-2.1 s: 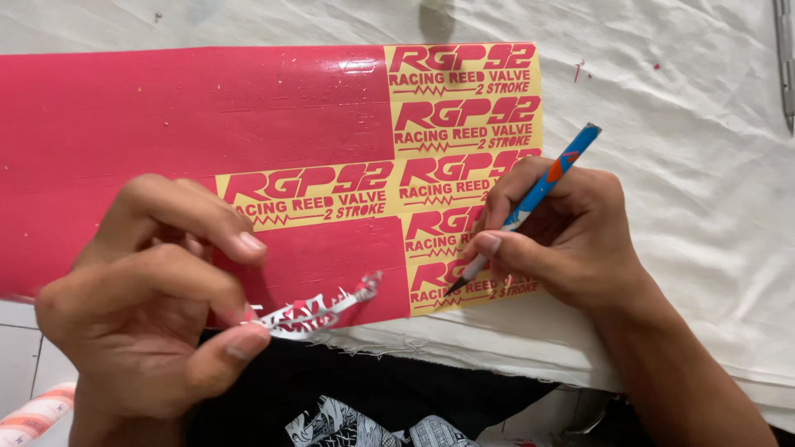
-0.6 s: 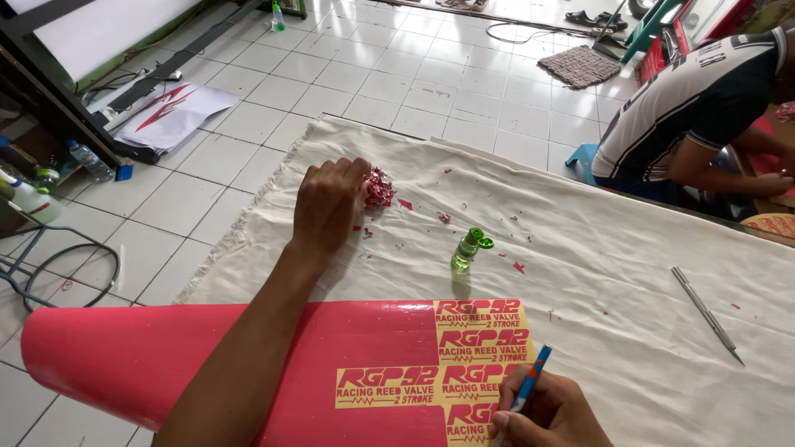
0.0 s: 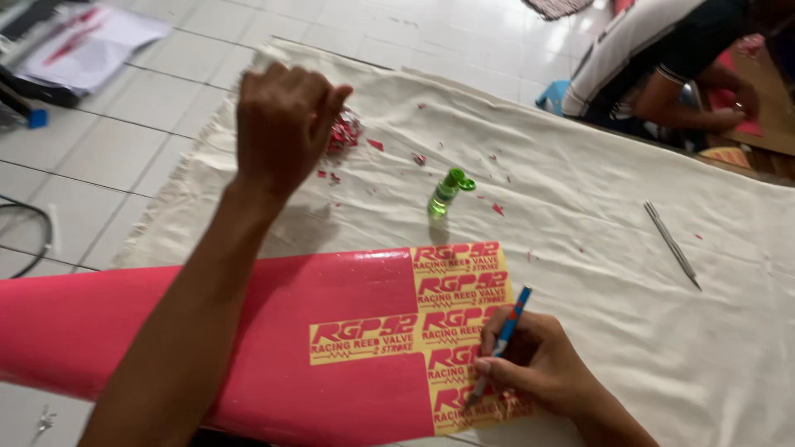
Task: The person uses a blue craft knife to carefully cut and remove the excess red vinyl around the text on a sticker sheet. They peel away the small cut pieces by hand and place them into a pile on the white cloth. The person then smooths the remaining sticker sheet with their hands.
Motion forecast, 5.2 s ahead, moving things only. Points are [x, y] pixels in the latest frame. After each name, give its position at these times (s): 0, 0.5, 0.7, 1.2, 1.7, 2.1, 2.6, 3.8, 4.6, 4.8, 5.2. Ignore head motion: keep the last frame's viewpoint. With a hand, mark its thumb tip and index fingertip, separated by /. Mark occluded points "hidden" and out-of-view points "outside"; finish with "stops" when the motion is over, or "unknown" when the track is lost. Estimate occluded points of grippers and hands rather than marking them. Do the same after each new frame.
blue craft knife: [499, 345] [541, 314] [573, 289] [554, 299] [551, 293] [549, 293] [551, 293] [562, 286] stops
small green bottle: [446, 194] [446, 194] [446, 194] [446, 194] [446, 194] [446, 194] [446, 194] [429, 187] stops
left hand: [350, 88]/[321, 110] [443, 415]/[441, 329] [446, 419]/[455, 337] [470, 376]/[472, 322] [483, 359]/[468, 349] [483, 354]/[466, 348] [460, 222]/[455, 168] [435, 176]/[444, 162] outside/[489, 373] outside/[443, 364] outside/[507, 382]
right hand: [477, 363]/[491, 356] [518, 332]/[525, 326] [550, 299]/[554, 293] [528, 307]/[541, 303] [525, 301]/[538, 300] [523, 301]/[535, 299] [528, 303]/[539, 299] [542, 291]/[551, 289] [537, 285]/[551, 293] stops

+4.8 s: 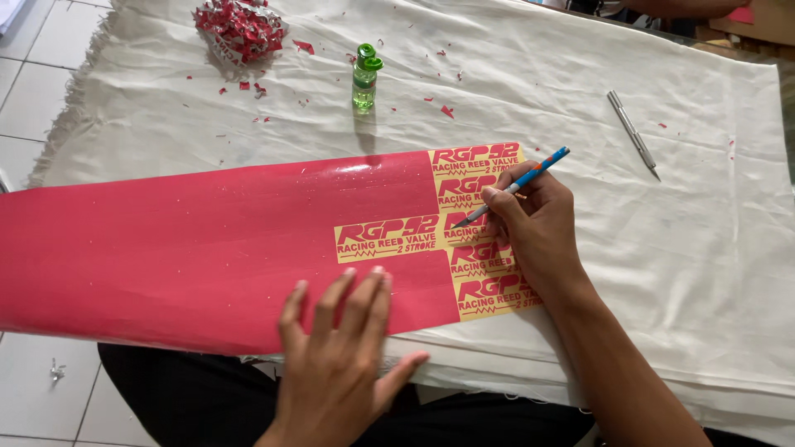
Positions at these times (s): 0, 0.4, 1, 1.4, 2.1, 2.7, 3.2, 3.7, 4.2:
blue craft knife: [512, 187] [514, 189] [512, 190] [513, 190] [513, 189] [505, 198] [502, 208] stops
left hand: [430, 353]/[388, 274] [494, 370]/[455, 285] [502, 381]/[461, 280] [442, 368]/[379, 282] [480, 387]/[421, 297] [427, 307]/[393, 261] [413, 236]/[416, 243] [418, 252]/[416, 241] [415, 246]/[413, 253]
right hand: [487, 188]/[501, 193] [488, 188]/[503, 193] [486, 189]/[500, 194] [485, 191]/[500, 195] [485, 189]/[498, 194] [478, 208]/[490, 208] [472, 220]/[485, 214] stops

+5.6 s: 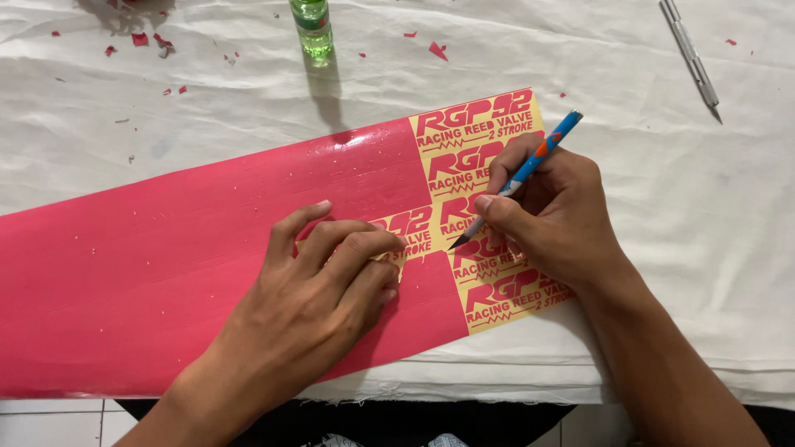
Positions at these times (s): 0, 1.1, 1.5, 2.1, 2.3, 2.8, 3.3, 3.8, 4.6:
small red and white vinyl scrap: hidden [361, 298] [358, 296] [351, 298] [350, 299] [341, 297] [336, 297] [334, 297] [320, 299]
left hand: [397, 274]/[393, 265] [342, 293]/[335, 293] [332, 294]/[330, 299] [327, 298]/[328, 302] [325, 297]/[327, 301] [318, 305]/[320, 306] [313, 304]/[315, 304] [311, 301]/[313, 306] [302, 300]/[305, 301]

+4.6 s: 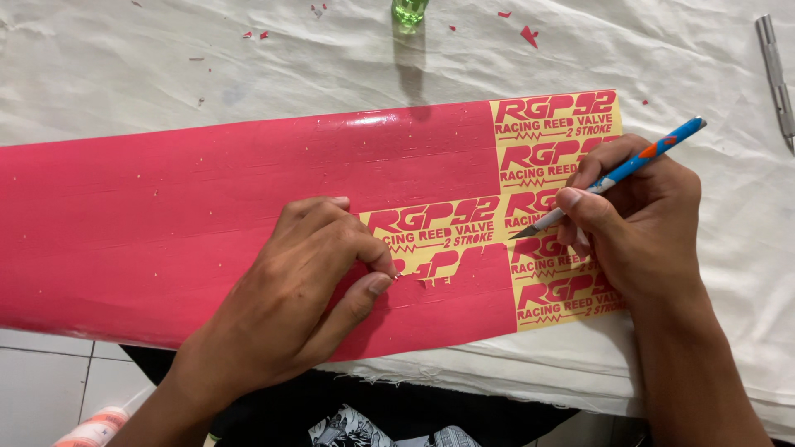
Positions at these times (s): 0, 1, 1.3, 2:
small red and white vinyl scrap: [396, 276] [396, 262] [395, 259] [385, 257]
left hand: [380, 274]/[379, 275] [375, 266]/[379, 264] [375, 262]/[373, 260] [381, 253]/[369, 243]

